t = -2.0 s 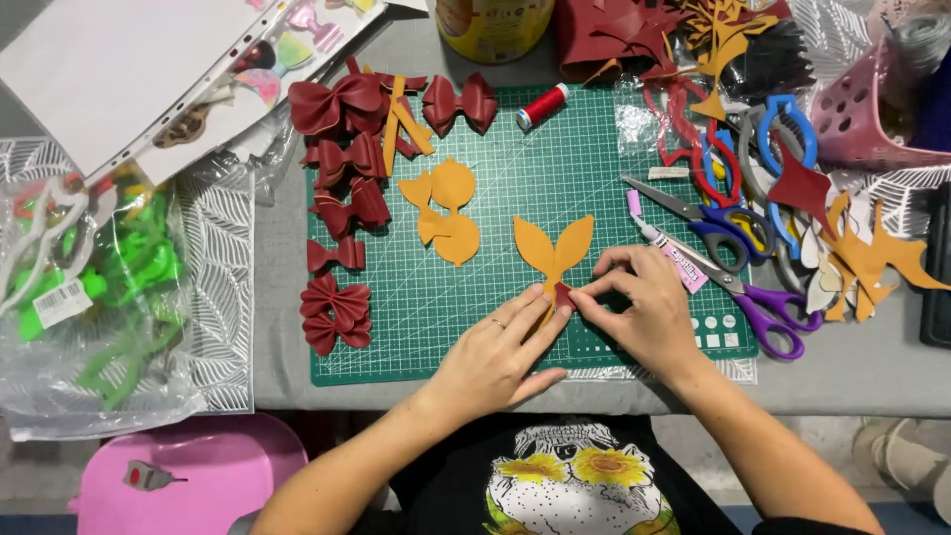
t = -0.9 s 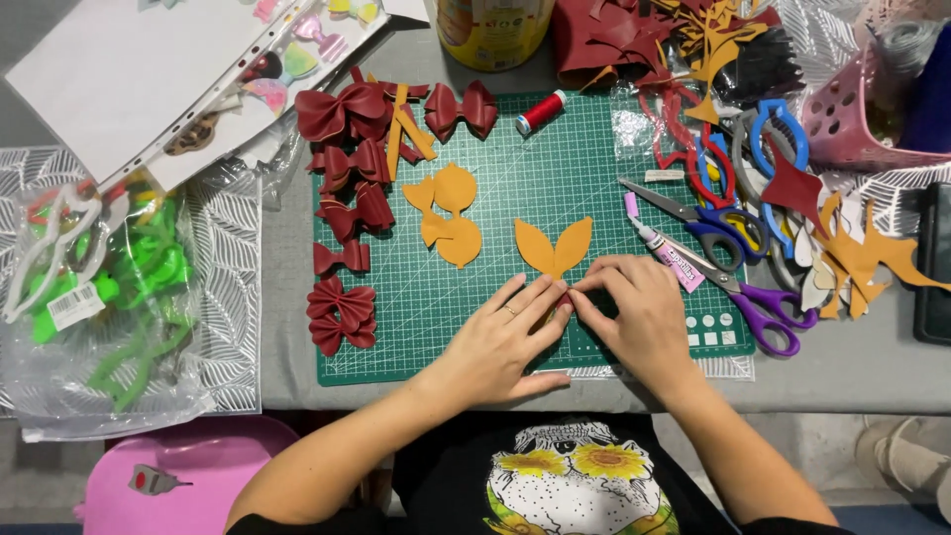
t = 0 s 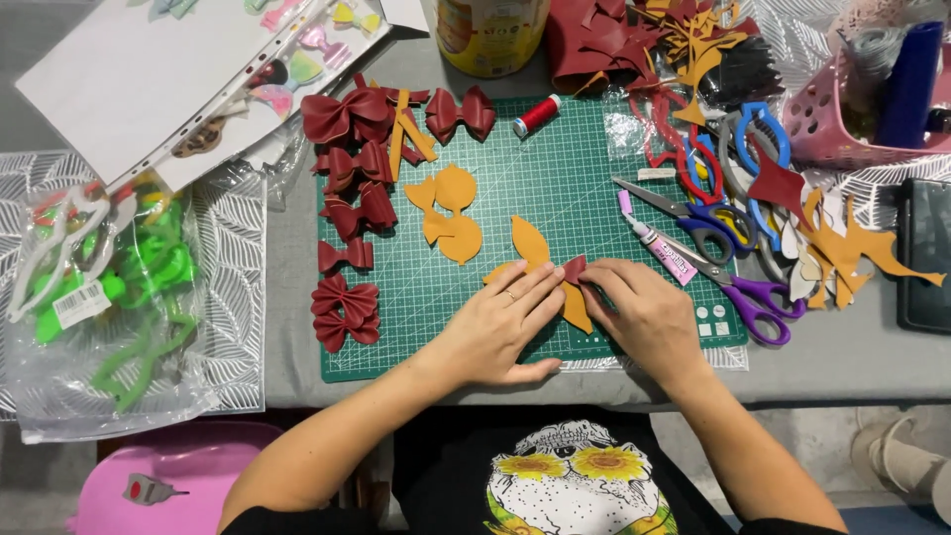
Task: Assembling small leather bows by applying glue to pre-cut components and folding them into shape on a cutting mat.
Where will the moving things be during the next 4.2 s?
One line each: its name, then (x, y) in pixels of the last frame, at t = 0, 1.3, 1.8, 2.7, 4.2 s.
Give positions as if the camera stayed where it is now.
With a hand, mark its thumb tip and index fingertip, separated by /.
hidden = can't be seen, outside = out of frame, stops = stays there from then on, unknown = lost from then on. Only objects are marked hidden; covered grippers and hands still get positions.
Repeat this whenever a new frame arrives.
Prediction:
pink glue tube: (666, 253) (694, 269) (648, 308) (636, 312) (670, 283)
left hand: (565, 366)/(572, 287) (558, 380)/(578, 308) (560, 381)/(584, 318) (562, 380)/(581, 318) (573, 315)/(562, 288)
right hand: (583, 285)/(584, 277) (714, 288)/(720, 279) (684, 287)/(680, 288) (664, 291)/(664, 290) (589, 315)/(586, 297)

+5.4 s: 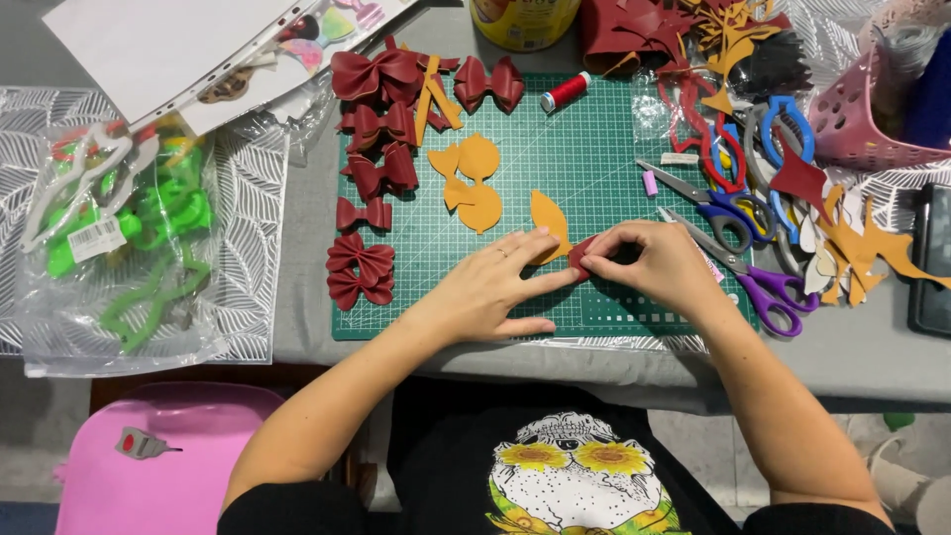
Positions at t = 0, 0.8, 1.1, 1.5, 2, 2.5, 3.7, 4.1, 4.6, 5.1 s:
left hand: (557, 329)/(575, 273) (560, 339)/(582, 278) (560, 341)/(583, 278) (561, 334)/(582, 279) (560, 336)/(585, 278) (566, 331)/(571, 250) (564, 329)/(574, 246) (565, 330)/(576, 244) (564, 332)/(582, 242) (569, 336)/(588, 237)
right hand: (580, 269)/(587, 260) (581, 268)/(588, 263) (581, 265)/(589, 262) (611, 254)/(619, 250) (633, 298)/(641, 311) (617, 301)/(629, 310) (617, 301)/(627, 311) (617, 303)/(626, 312) (594, 305)/(609, 289) (585, 277)/(588, 270)

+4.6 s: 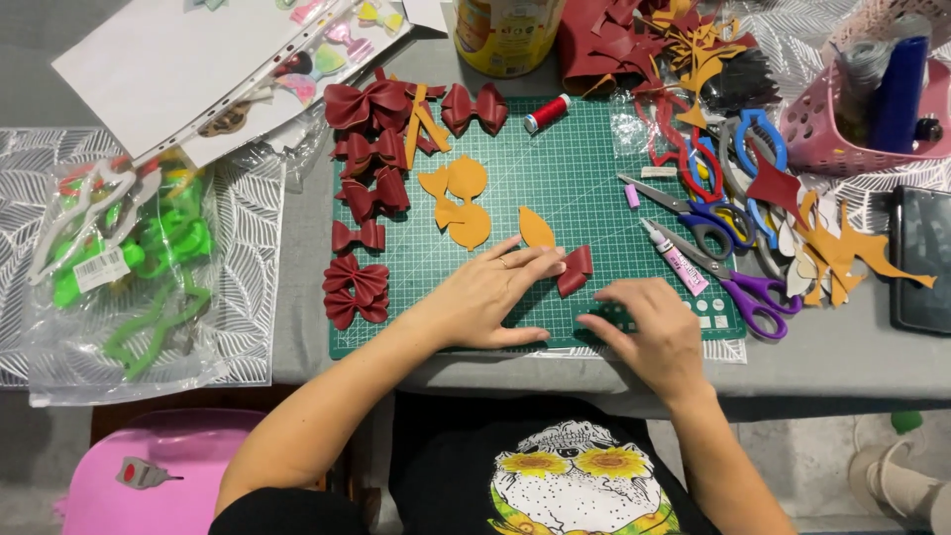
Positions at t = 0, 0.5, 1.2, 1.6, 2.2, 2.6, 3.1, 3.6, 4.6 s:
four-petal leather bow piece: (557, 257) (566, 257) (567, 272) stops
pink glue tube: (678, 262) (678, 262) (678, 262) (679, 266) (691, 272) (675, 286) (670, 287) (668, 283) (674, 277)
left hand: (553, 339)/(567, 251) (558, 342)/(571, 246) (572, 344)/(575, 253) (577, 344)/(579, 259) (598, 357)/(609, 283) (601, 357)/(608, 285) (600, 356)/(607, 284) (599, 354)/(606, 285) (572, 361)/(580, 310)
right hand: (582, 312)/(596, 295) (572, 285)/(574, 278) (631, 233)/(636, 223) (675, 277)/(694, 259) (710, 272)/(724, 261) (693, 264)/(702, 258) (686, 265)/(696, 257) (683, 264)/(694, 255) (686, 272)/(706, 268)

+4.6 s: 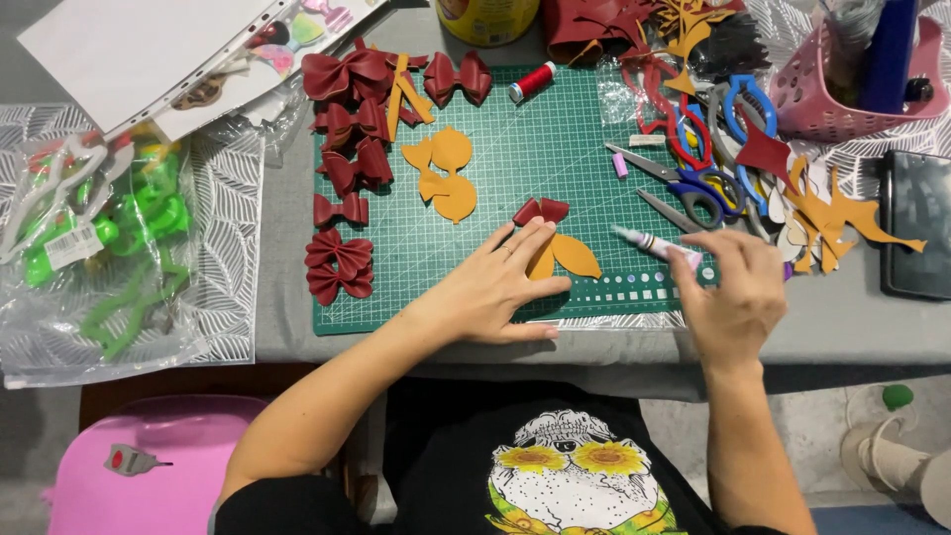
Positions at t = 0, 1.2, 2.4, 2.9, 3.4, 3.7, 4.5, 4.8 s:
pink glue tube: (660, 247) hidden (690, 260) (690, 260) (690, 260) (690, 260) (690, 260) (682, 255)
left hand: (559, 336)/(567, 286) (541, 304)/(553, 272) (548, 314)/(563, 261) (551, 317)/(563, 252) (561, 316)/(557, 236) (561, 286)/(559, 236) (542, 286)/(556, 239) (543, 292)/(558, 236)
right hand: (673, 245)/(693, 240) (572, 247)/(579, 241) (573, 242)/(584, 244) (570, 244)/(582, 243) (569, 244)/(583, 244) (567, 241)/(580, 235) (568, 247)/(573, 242) (592, 237)/(592, 226)

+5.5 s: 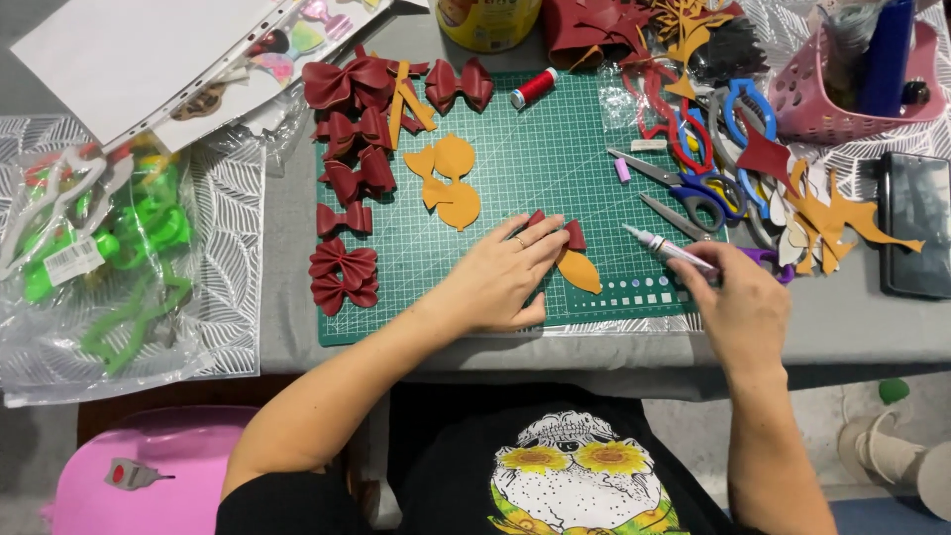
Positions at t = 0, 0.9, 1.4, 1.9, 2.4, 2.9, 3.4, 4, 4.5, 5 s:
four-petal leather bow piece: (568, 250) (569, 243) (568, 243) (567, 243) (567, 244) (566, 244) (560, 240) (556, 245) stops
pink glue tube: (672, 251) (656, 264) (654, 265) (654, 265) (680, 239) (646, 223) stops
left hand: (546, 298)/(561, 242) (578, 317)/(596, 271) (574, 314)/(594, 275) (571, 315)/(593, 276) (553, 322)/(580, 288) (541, 315)/(574, 279) (539, 320)/(569, 282) (532, 282)/(550, 234) (539, 304)/(562, 258) (546, 313)/(566, 267)
right hand: (675, 265)/(691, 254) (685, 246)/(684, 249) (678, 250)/(679, 252) (680, 248)/(682, 252) (716, 239)/(742, 230) (620, 263)/(613, 263) (583, 258)/(575, 254) (568, 254)/(575, 251) stops

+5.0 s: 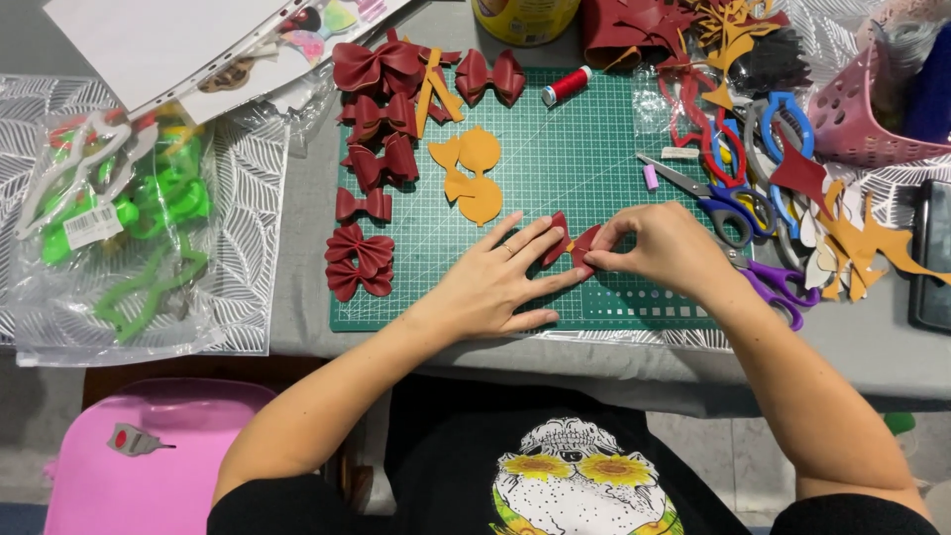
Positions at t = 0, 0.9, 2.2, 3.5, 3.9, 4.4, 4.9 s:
four-petal leather bow piece: (572, 247) (578, 247) (577, 247) (572, 277) (576, 283) (588, 283) (588, 283)
pink glue tube: (672, 236) (672, 236) (672, 236) (672, 236) (672, 236) (695, 253) (663, 183)
notched leather bow tail piece: (452, 169) (452, 169) (452, 169) (531, 206) (578, 217) stops
left hand: (562, 320)/(587, 274) (581, 342)/(586, 248) (571, 335)/(576, 246) (574, 370)/(581, 284) (579, 372)/(585, 290) (590, 295)/(587, 215) (633, 300)/(583, 215)
right hand: (592, 262)/(599, 255) (619, 252)/(623, 242) (575, 288)/(588, 261) (550, 197)/(544, 178) (660, 228)/(675, 204) (689, 265)/(707, 253) (664, 194)/(664, 172)

